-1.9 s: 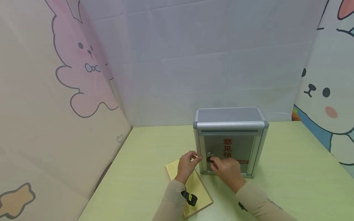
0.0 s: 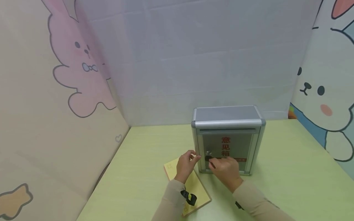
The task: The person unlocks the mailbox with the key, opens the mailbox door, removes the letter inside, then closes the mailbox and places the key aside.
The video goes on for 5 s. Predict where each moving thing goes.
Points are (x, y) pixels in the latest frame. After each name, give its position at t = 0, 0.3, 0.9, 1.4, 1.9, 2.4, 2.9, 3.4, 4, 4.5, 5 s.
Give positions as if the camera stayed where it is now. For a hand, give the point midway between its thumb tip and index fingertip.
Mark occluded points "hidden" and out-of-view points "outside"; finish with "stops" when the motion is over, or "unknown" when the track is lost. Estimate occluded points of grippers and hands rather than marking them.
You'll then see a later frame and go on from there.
black-headed keys on a ring: (208, 158) (209, 157) (209, 158) (209, 157) (209, 157) (209, 158) (211, 164) (218, 172) (220, 177) (221, 181) (223, 189)
right hand: (210, 160) (212, 162) (212, 162) (210, 159) (210, 160) (210, 161) (213, 167) (219, 174) (221, 178) (222, 183) (226, 190)

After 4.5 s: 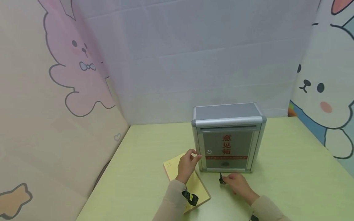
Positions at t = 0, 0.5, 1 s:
black-headed keys on a ring: (222, 179) (224, 187) (225, 190)
right hand: (223, 181) (227, 189) (230, 191)

